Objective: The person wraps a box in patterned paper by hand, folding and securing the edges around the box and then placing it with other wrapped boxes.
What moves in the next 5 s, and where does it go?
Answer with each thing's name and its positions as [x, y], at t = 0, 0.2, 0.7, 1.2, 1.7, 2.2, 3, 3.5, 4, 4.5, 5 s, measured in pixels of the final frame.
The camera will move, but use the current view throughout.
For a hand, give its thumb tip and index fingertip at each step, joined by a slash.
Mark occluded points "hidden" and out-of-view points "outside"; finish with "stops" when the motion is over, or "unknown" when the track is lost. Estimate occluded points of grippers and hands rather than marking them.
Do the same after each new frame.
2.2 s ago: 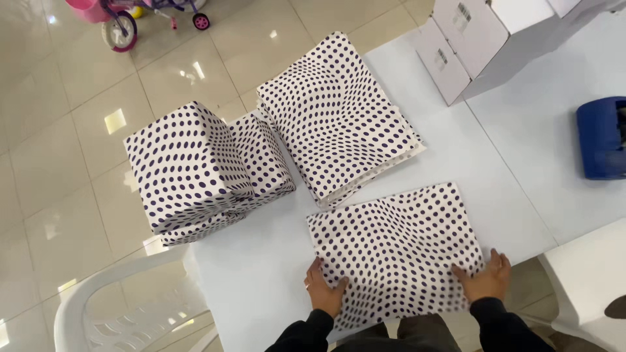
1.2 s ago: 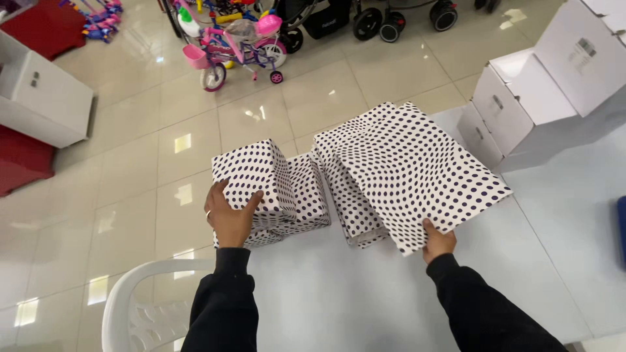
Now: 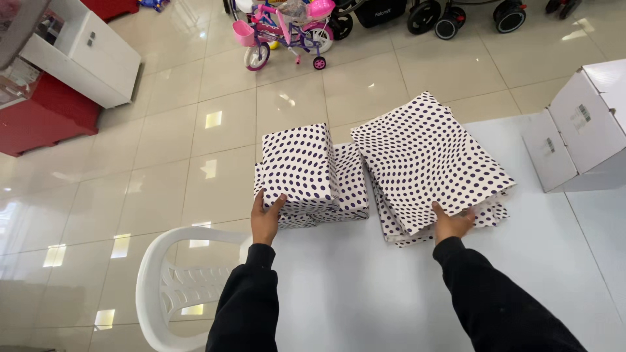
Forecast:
box wrapped in polka-dot paper: [299, 170] [297, 172] [308, 209] [383, 282] [501, 310] [485, 302] [480, 300] [490, 309] [495, 302] [501, 309] [498, 307]
left hand: [285, 196]/[264, 191] [288, 205]/[264, 198] [292, 257]/[277, 243] [345, 307]/[350, 307] [477, 328]/[476, 318] [536, 328]/[503, 305] [516, 317]/[508, 313] [540, 301]/[528, 299] [527, 281]/[519, 260] [515, 291]/[522, 256] [497, 280]/[510, 263]
right hand: [435, 203]/[465, 206] [404, 187]/[421, 182] [353, 205]/[345, 213] [422, 323]/[426, 302] outside outside/[538, 338] outside/[538, 337] [554, 324]/[560, 306] [559, 279]/[553, 271] [528, 293]/[555, 252] [552, 308]/[562, 250]

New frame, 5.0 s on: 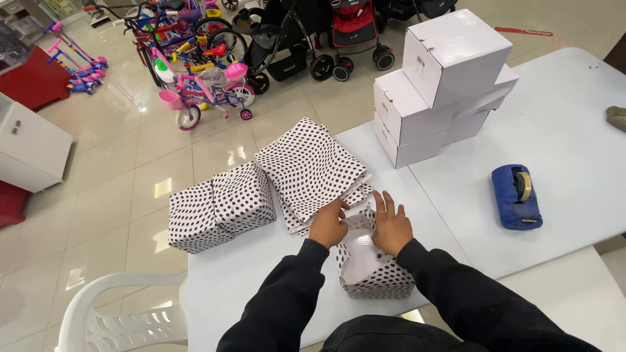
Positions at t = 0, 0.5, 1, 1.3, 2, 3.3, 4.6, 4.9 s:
left hand: [340, 224]/[348, 211] [362, 223]/[361, 215] [352, 223]/[350, 212] [363, 211]/[360, 202] [367, 207]/[367, 203] [369, 204]/[367, 202] [345, 257]/[355, 259] [351, 246]/[355, 251]
right hand: [381, 235]/[376, 193] [398, 218]/[385, 218] [375, 211]/[375, 197] [375, 206]/[371, 190] [372, 206]/[368, 204] [383, 196]/[375, 195] [419, 273]/[414, 255] [406, 296]/[408, 279]

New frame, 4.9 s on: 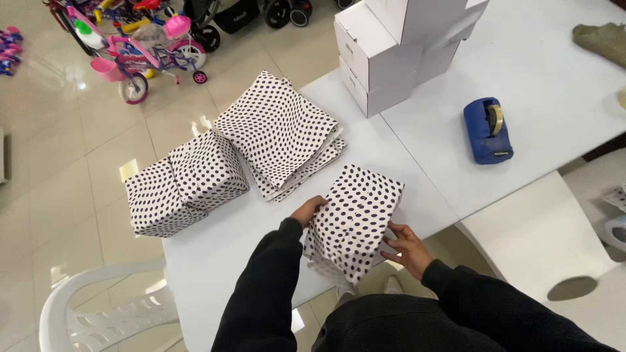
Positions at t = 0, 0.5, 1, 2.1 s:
box wrapped in polka-dot paper: [355, 220] [341, 222] [337, 222] [320, 237]
left hand: [328, 205]/[333, 210] [327, 210]/[324, 197] [332, 235]/[328, 228] [365, 246]/[351, 224]
right hand: [386, 245]/[387, 229] [361, 262]/[363, 253] [365, 241]/[366, 224] [387, 251]/[368, 240]

